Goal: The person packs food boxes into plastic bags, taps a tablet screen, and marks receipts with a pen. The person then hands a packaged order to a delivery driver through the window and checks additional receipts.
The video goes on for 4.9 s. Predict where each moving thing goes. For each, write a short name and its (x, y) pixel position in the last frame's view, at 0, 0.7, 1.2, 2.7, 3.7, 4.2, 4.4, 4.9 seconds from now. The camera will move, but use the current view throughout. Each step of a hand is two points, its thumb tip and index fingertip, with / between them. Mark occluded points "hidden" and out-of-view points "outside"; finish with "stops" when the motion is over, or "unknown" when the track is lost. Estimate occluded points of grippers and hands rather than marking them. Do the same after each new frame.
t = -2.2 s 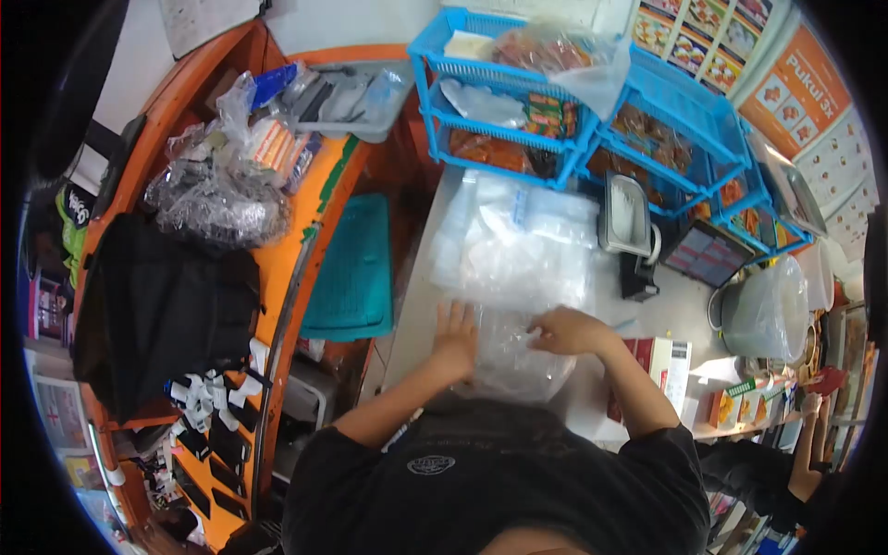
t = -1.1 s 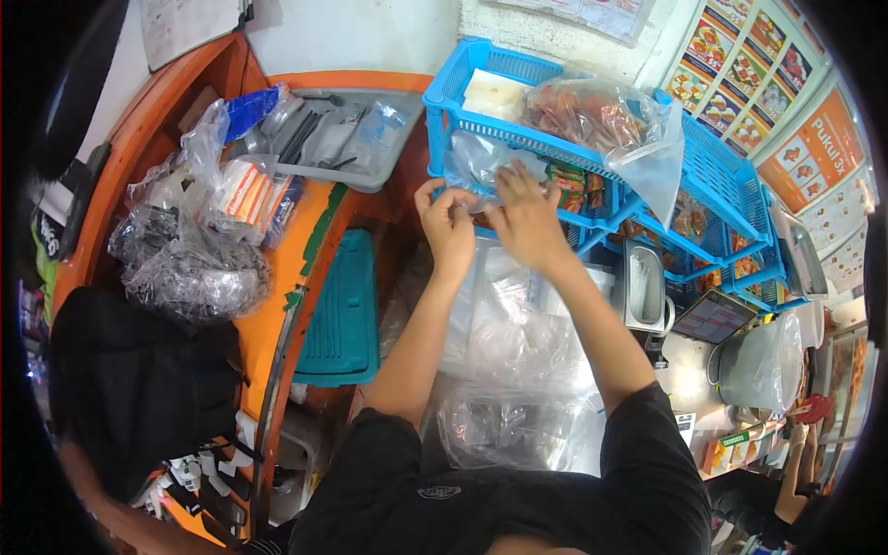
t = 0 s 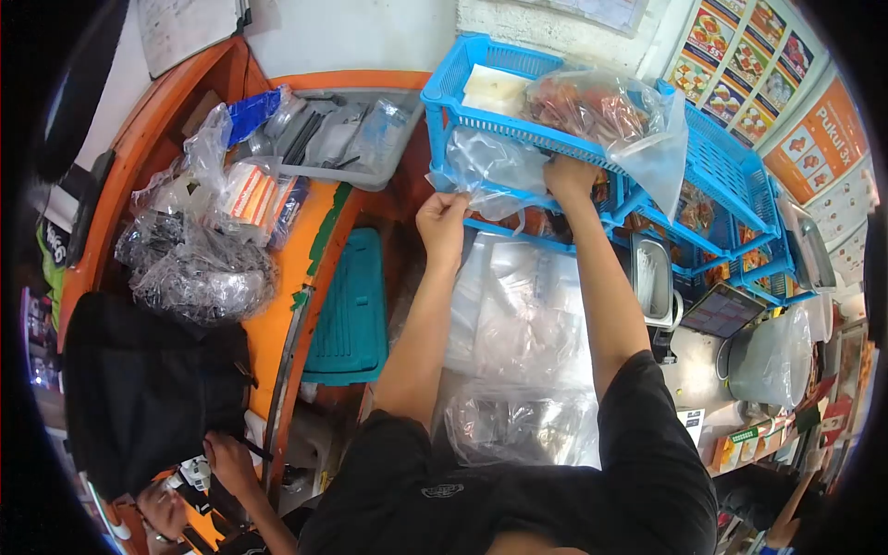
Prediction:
clear plastic carrier bag: (516, 425) (524, 424) (526, 450) (523, 447) (611, 537) outside (615, 512) (597, 486)
red and white Sipaman food box: (690, 425) (690, 425) (662, 446) (525, 411) (589, 510) (623, 501) (634, 498) (597, 498)
left hand: (464, 194)/(465, 200) (507, 445)/(505, 442) (699, 417)/(680, 424) (471, 410)/(465, 390) outside/(540, 554) outside/(669, 554) (582, 529)/(629, 485) (615, 520)/(618, 515)
right hand: (539, 150)/(554, 143) (690, 374)/(686, 346) (689, 493)/(666, 473) (591, 418)/(588, 403) (691, 486)/(694, 479) outside/(650, 548) outside (596, 443)/(596, 428)

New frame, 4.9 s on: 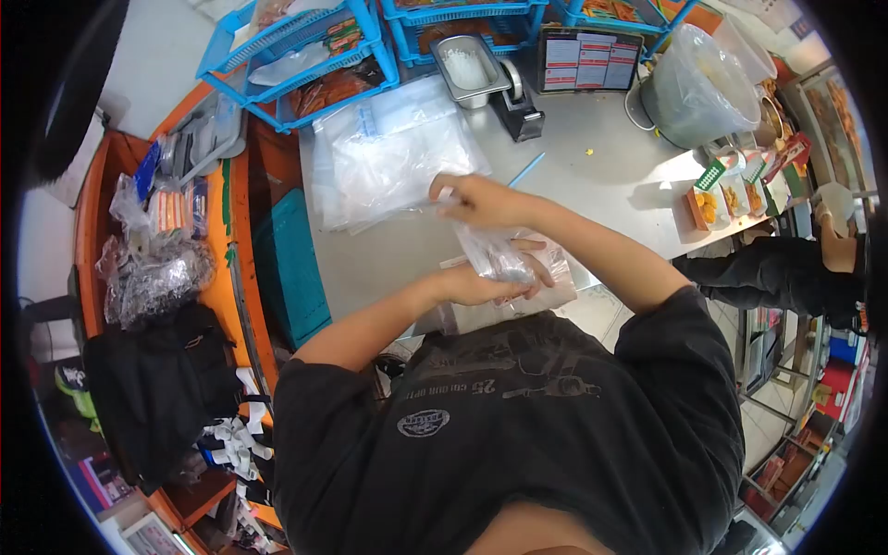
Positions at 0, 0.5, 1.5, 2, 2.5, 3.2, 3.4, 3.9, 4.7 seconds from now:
clear plastic carrier bag: (497, 264) (449, 211) (479, 229) (468, 241) (462, 243) (437, 235) (430, 236) (373, 277) (373, 274)
red and white Sipaman food box: (516, 282) (499, 213) (445, 231) (434, 234) (424, 243) (421, 241) (413, 245) (379, 271) (377, 272)
left hand: (529, 293)/(539, 289) (423, 125)/(439, 159) (460, 237)/(456, 225) (452, 250)/(451, 236) (448, 258)/(448, 241) (461, 243)/(456, 228) (458, 235)/(456, 230) (373, 274)/(363, 263) (370, 269)/(368, 265)
right hand: (447, 211)/(441, 197) (520, 255)/(561, 187) (462, 65)/(468, 64) (455, 60)/(456, 60) (478, 209)/(471, 204) (481, 225)/(474, 212) (471, 240)/(465, 225) (394, 281)/(384, 275) (385, 275)/(387, 279)

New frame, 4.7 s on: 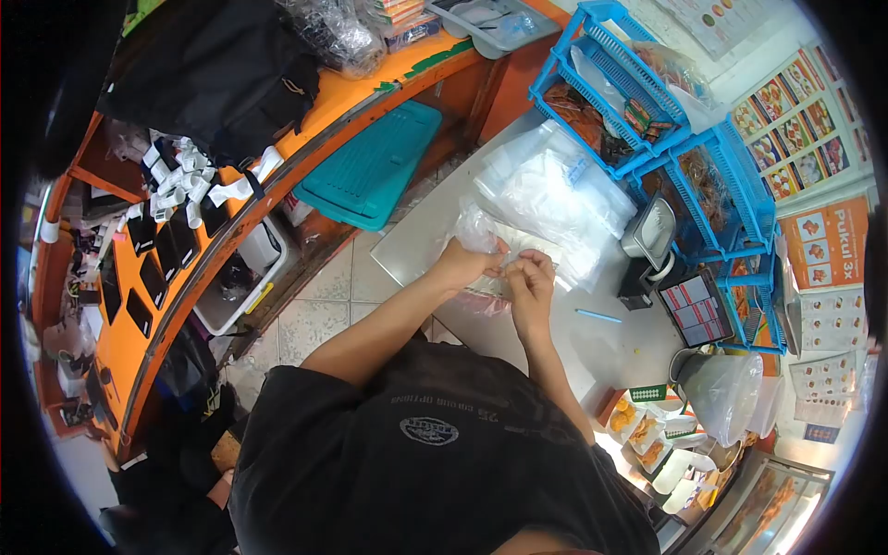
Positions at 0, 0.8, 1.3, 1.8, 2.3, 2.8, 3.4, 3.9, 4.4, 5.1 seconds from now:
clear plastic carrier bag: (494, 255) (494, 258) (491, 268) (493, 268) (502, 279) (443, 283) hidden hidden hidden hidden
red and white Sipaman food box: (506, 261) (506, 265) (503, 263) (505, 265) (502, 285) (454, 296) (75, 111) hidden hidden hidden
left hand: (505, 254)/(504, 248) (502, 255)/(502, 247) (498, 268)/(502, 262) (502, 270)/(504, 263) (499, 267)/(488, 250) (431, 277)/(428, 255) unknown
right hand: (509, 270)/(504, 273) (509, 270)/(507, 273) (511, 266)/(513, 259) (518, 270)/(520, 266) (528, 278)/(530, 280) (569, 287)/(567, 291) (369, 133)/(370, 134) (349, 122)/(353, 124) outside (312, 93)/(347, 63)

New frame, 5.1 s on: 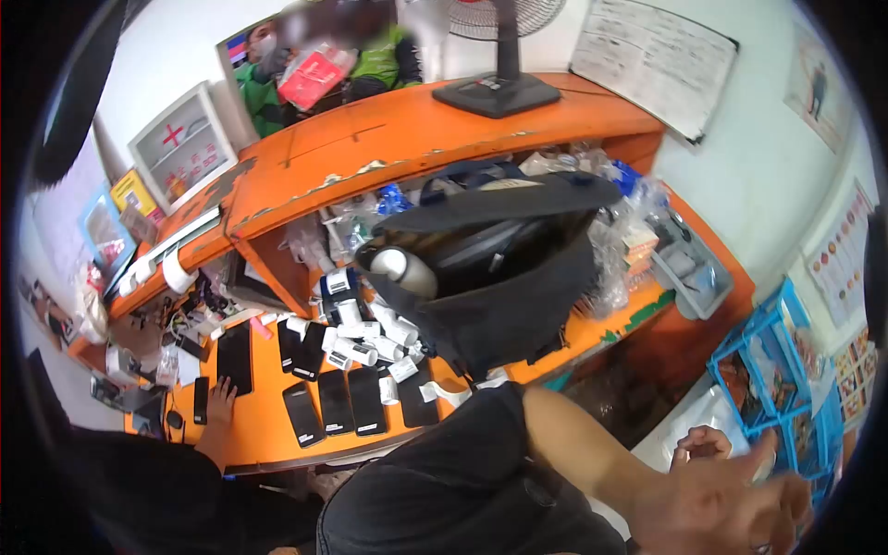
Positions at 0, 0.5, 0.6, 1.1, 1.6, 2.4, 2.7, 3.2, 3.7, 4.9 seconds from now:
light blue pen: (701, 538) (701, 538) (701, 538) (701, 538) (701, 538) (699, 533) outside outside outside outside
right hand: (681, 453)/(706, 437) (725, 544)/(739, 538) outside outside unknown

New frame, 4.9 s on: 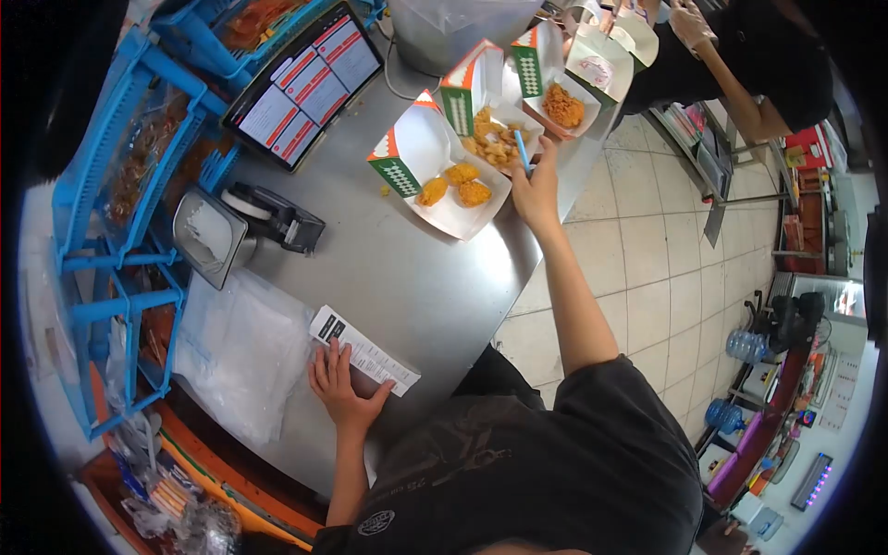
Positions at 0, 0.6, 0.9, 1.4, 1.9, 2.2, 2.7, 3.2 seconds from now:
light blue pen: (523, 153) (573, 204) (498, 359) (385, 419) (406, 399) (399, 419) (446, 360) (394, 420)
printed paper receipt: (365, 350) (354, 352) (351, 359) (355, 372) stops
open carton with a fried chicken piece: (561, 103) (570, 166) (505, 295) (368, 338) (368, 338) (368, 338) (385, 318) (339, 321)
left hand: (388, 382)/(347, 348) (383, 383)/(342, 352) (381, 387)/(341, 355) (383, 397)/(344, 367) (386, 399)/(349, 369) stops
right hand: (515, 159)/(542, 138) (570, 208)/(570, 196) (503, 335)/(495, 332) (364, 379)/(373, 378) (389, 380)/(394, 379) (387, 382)/(393, 383) (430, 330)/(442, 308) (384, 387)/(386, 383)

